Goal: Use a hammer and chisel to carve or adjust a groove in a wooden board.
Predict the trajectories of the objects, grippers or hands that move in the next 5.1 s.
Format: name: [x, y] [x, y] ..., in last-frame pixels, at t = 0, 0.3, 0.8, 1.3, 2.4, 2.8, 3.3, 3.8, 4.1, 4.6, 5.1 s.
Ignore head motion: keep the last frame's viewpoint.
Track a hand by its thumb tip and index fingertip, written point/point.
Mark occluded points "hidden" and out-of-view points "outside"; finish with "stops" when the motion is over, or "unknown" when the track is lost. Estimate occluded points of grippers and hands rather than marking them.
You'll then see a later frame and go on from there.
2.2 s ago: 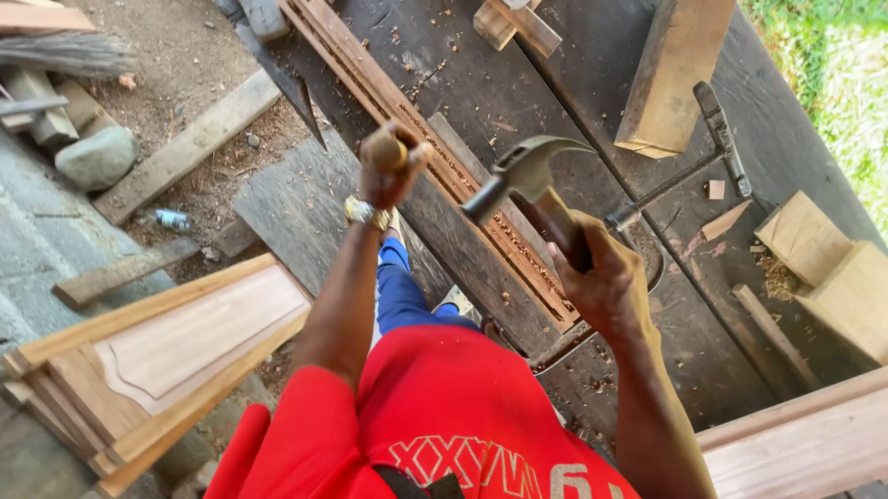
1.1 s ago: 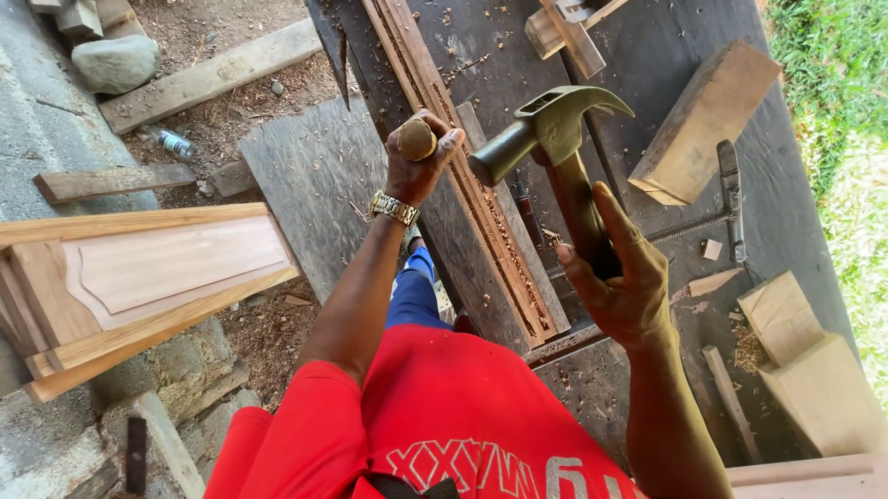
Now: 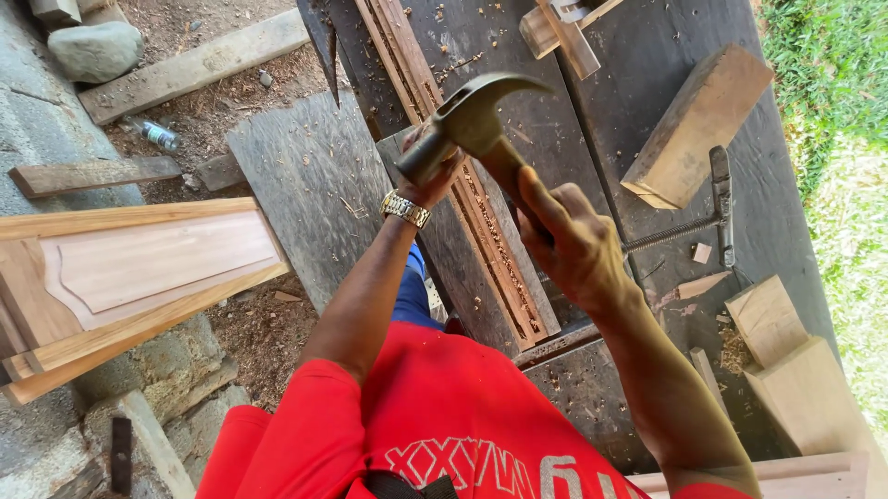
claw hammer with wooden handle: [499, 158] [498, 155] [525, 169] [518, 176] [494, 165] [507, 159] [515, 176] [544, 188] [519, 185] [503, 160] [531, 180]
chisel with round wooden handle: hidden hidden [387, 143] [410, 145] [441, 154] [452, 148] [421, 197] [396, 153] [417, 137] [420, 140] [423, 143]
left hand: [467, 139]/[459, 134] [469, 146]/[458, 129] [426, 125]/[419, 130] [453, 143]/[445, 142] [472, 156]/[466, 150] [479, 151]/[470, 143] [463, 182]/[458, 180] [440, 149]/[430, 149] [458, 141]/[449, 131] [473, 145]/[466, 133] [464, 147]/[459, 147]
right hand: [523, 216]/[533, 175] [526, 221]/[530, 167] [545, 238]/[554, 185] [539, 246]/[546, 192] [526, 232]/[528, 179] [533, 227]/[540, 172] [543, 241]/[542, 191] [561, 253]/[573, 202] [541, 252]/[549, 200] [526, 223]/[527, 166] [546, 249]/[563, 191]

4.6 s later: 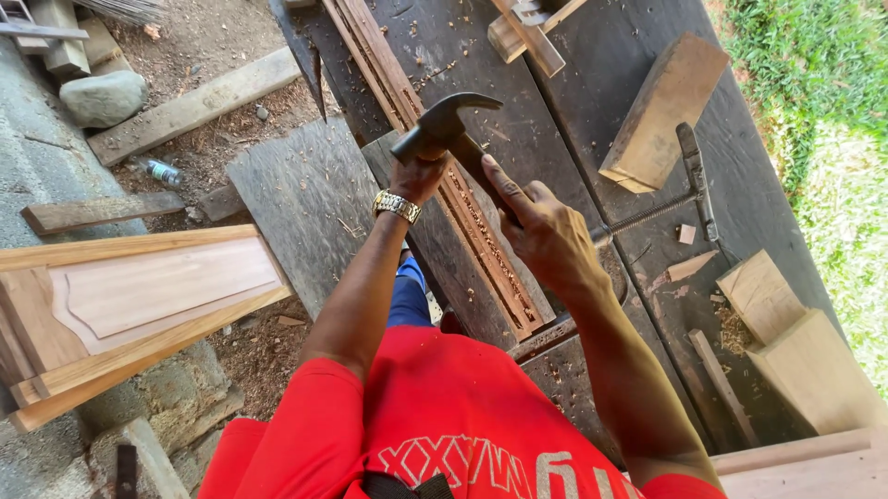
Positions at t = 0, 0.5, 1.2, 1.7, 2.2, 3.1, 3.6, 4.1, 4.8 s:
claw hammer with wooden handle: [469, 157] [493, 171] [479, 184] [461, 182] [460, 182] [473, 184] [541, 212] [520, 216] [488, 217]
chisel with round wooden handle: [393, 149] [396, 152] [392, 158] hidden hidden hidden [398, 163] [406, 171] [403, 172]
left hand: [450, 150]/[442, 140] [436, 152]/[431, 152] [433, 175]/[427, 152] [437, 179]/[443, 162] [445, 176]/[442, 167] [453, 174]/[444, 166] [442, 157]/[432, 160] [446, 165]/[437, 166] [438, 182]/[432, 164]
right hand: [500, 217]/[491, 160] [518, 238]/[522, 178] [508, 245]/[510, 188] [499, 240]/[489, 186] [503, 233]/[486, 185] [517, 242]/[498, 189] [536, 245]/[561, 234] [530, 256]/[549, 235] [515, 256]/[531, 227]

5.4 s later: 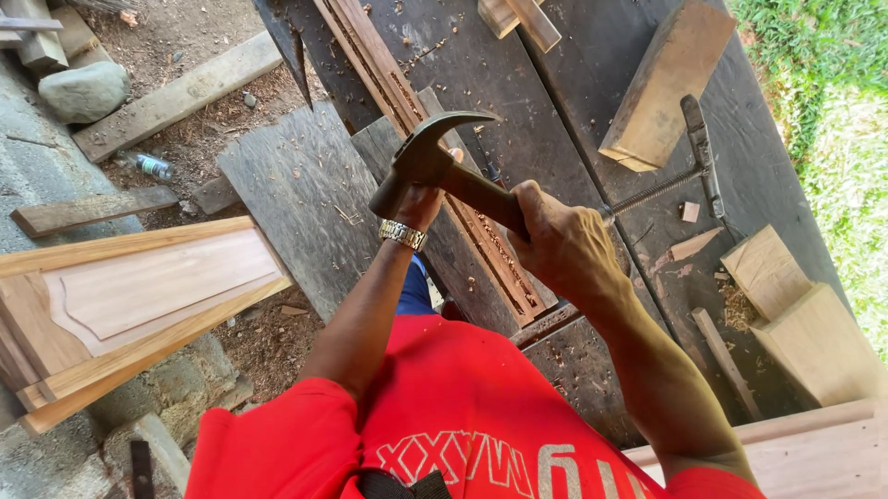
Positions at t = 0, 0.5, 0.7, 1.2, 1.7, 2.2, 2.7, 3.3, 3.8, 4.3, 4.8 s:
claw hammer with wooden handle: [469, 187] [479, 181] [480, 178] [507, 186] [509, 193] [476, 208] [483, 192] [491, 197] stops
chisel with round wooden handle: hidden hidden hidden [382, 170] [408, 175] hidden hidden [403, 179] [405, 186] [402, 184] [398, 182]
left hand: [458, 161]/[449, 165] [458, 158]/[449, 145] [462, 164]/[459, 153] [419, 153]/[412, 155] [451, 175]/[442, 167] [464, 178]/[452, 164] [463, 178]/[462, 173] [444, 175]/[436, 167] [431, 188]/[431, 175] [470, 193]/[467, 178] [470, 187]/[467, 178]
right hand: [512, 219]/[525, 207] [523, 218]/[532, 205] [527, 219]/[538, 204] [543, 230]/[551, 211] [546, 238]/[553, 217] [522, 235]/[532, 223] [525, 227]/[537, 215] [538, 231]/[546, 221] [546, 239]/[549, 221] [536, 234]/[545, 223] [542, 233]/[548, 222]

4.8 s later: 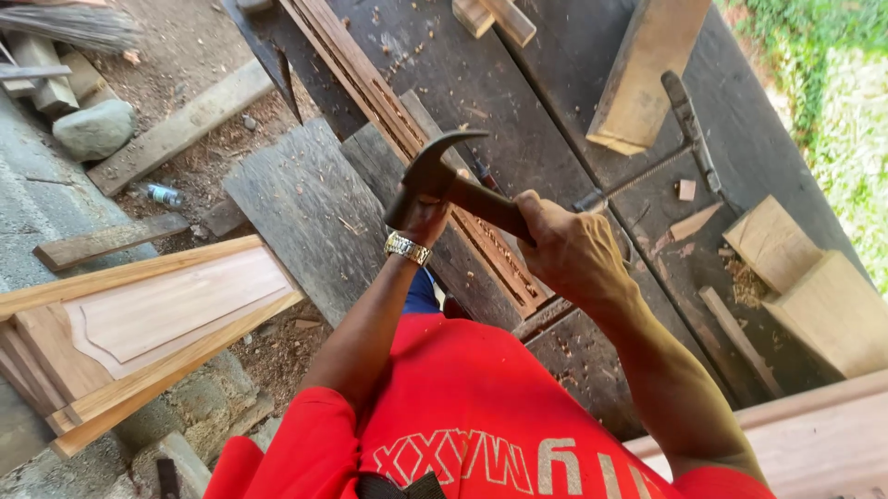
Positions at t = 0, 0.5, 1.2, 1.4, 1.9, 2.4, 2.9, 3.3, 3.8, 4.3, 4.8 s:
claw hammer with wooden handle: [472, 198] [489, 201] [478, 215] [476, 210] [481, 200] [491, 209] [503, 210] [490, 221] [476, 218] [486, 217] [497, 214]
chisel with round wooden handle: [381, 188] [374, 185] hidden hidden hidden [400, 197] [408, 200] hidden hidden hidden [409, 199]
left hand: [456, 187]/[452, 177] [418, 173]/[407, 172] [457, 195]/[442, 181] [455, 196]/[450, 179] [457, 192]/[453, 178] [446, 194]/[439, 187] [455, 199]/[443, 188] [454, 207]/[441, 187] [464, 201]/[450, 193] [468, 202]/[457, 191] [458, 201]/[451, 187]
right hand: [522, 227]/[527, 215] [536, 232]/[541, 221] [528, 241]/[531, 224] [530, 230]/[536, 223] [535, 231]/[544, 218] [544, 234]/[547, 222] [551, 242]/[554, 226] [536, 249]/[546, 235] [533, 247]/[537, 229] [537, 243]/[545, 228] [546, 247]/[551, 233]

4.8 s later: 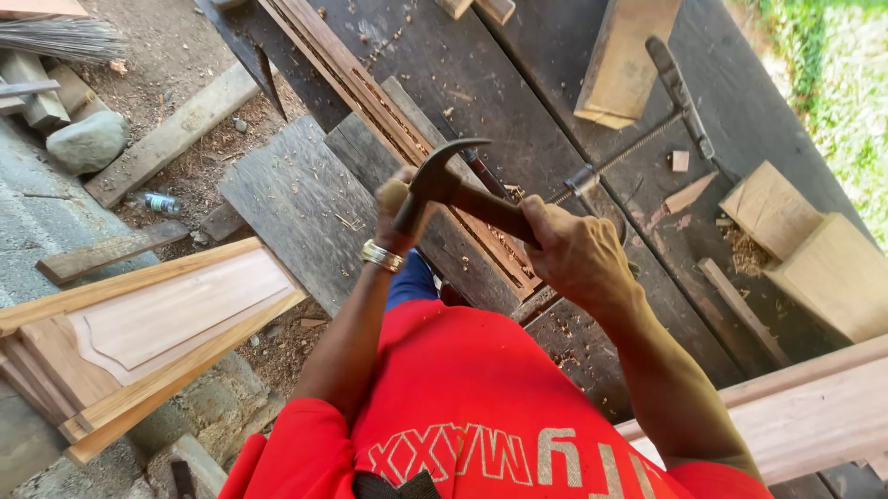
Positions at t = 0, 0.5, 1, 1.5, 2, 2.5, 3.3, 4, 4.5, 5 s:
claw hammer with wooden handle: [476, 202] [493, 208] [485, 216] [469, 215] [473, 205] [485, 204] [482, 222] [477, 218] [484, 214] [509, 217]
chisel with round wooden handle: [393, 195] [397, 202] [400, 196] [396, 197] [392, 198] [388, 199] hidden hidden hidden [410, 211]
left hand: [441, 194]/[433, 180] [445, 196]/[434, 189] [440, 195]/[430, 177] [448, 192]/[444, 175] [448, 199]/[446, 188] [431, 197]/[423, 188] [443, 211]/[435, 196] [455, 200]/[448, 198] [447, 200]/[439, 184] [451, 212]/[442, 196]
right hand: [528, 232]/[532, 218] [542, 236]/[544, 222] [532, 244]/[538, 228] [523, 238]/[527, 220] [519, 225]/[528, 213] [537, 231]/[541, 217] [529, 250]/[537, 229] [528, 241]/[533, 222] [534, 240]/[539, 221] [555, 241]/[563, 231]

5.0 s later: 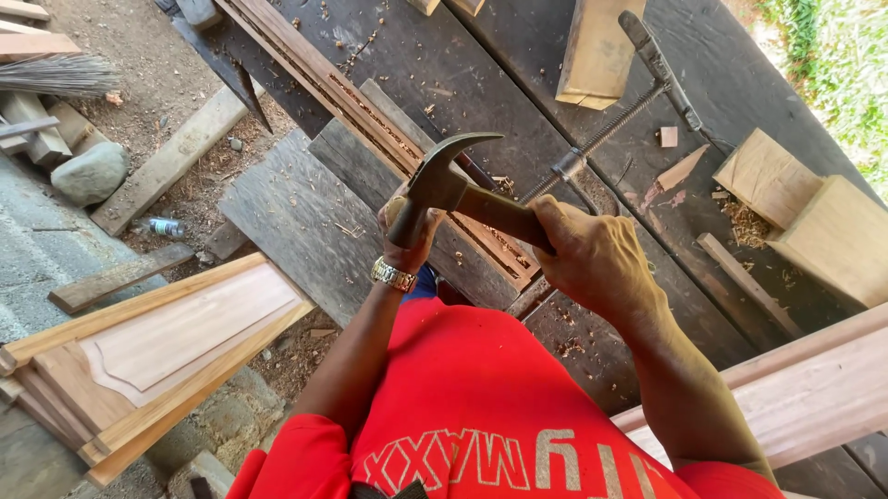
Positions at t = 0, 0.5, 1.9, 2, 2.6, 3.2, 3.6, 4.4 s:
claw hammer with wooden handle: [486, 208] [464, 226] [489, 214] [489, 215] [488, 222] [478, 230] [481, 223] [481, 220]
left hand: [437, 208]/[427, 193] [443, 207]/[432, 196] [443, 214]/[434, 201] [443, 219]/[439, 204] [453, 221]/[444, 211] [452, 225]/[444, 216] [458, 218]/[450, 209] [452, 207]/[447, 201]
right hand: [536, 228]/[541, 218] [514, 244]/[521, 228] [536, 236]/[545, 220] [539, 241]/[545, 222] [540, 247]/[547, 230] [531, 240]/[539, 230] [532, 239]/[535, 221] [534, 235]/[536, 224]

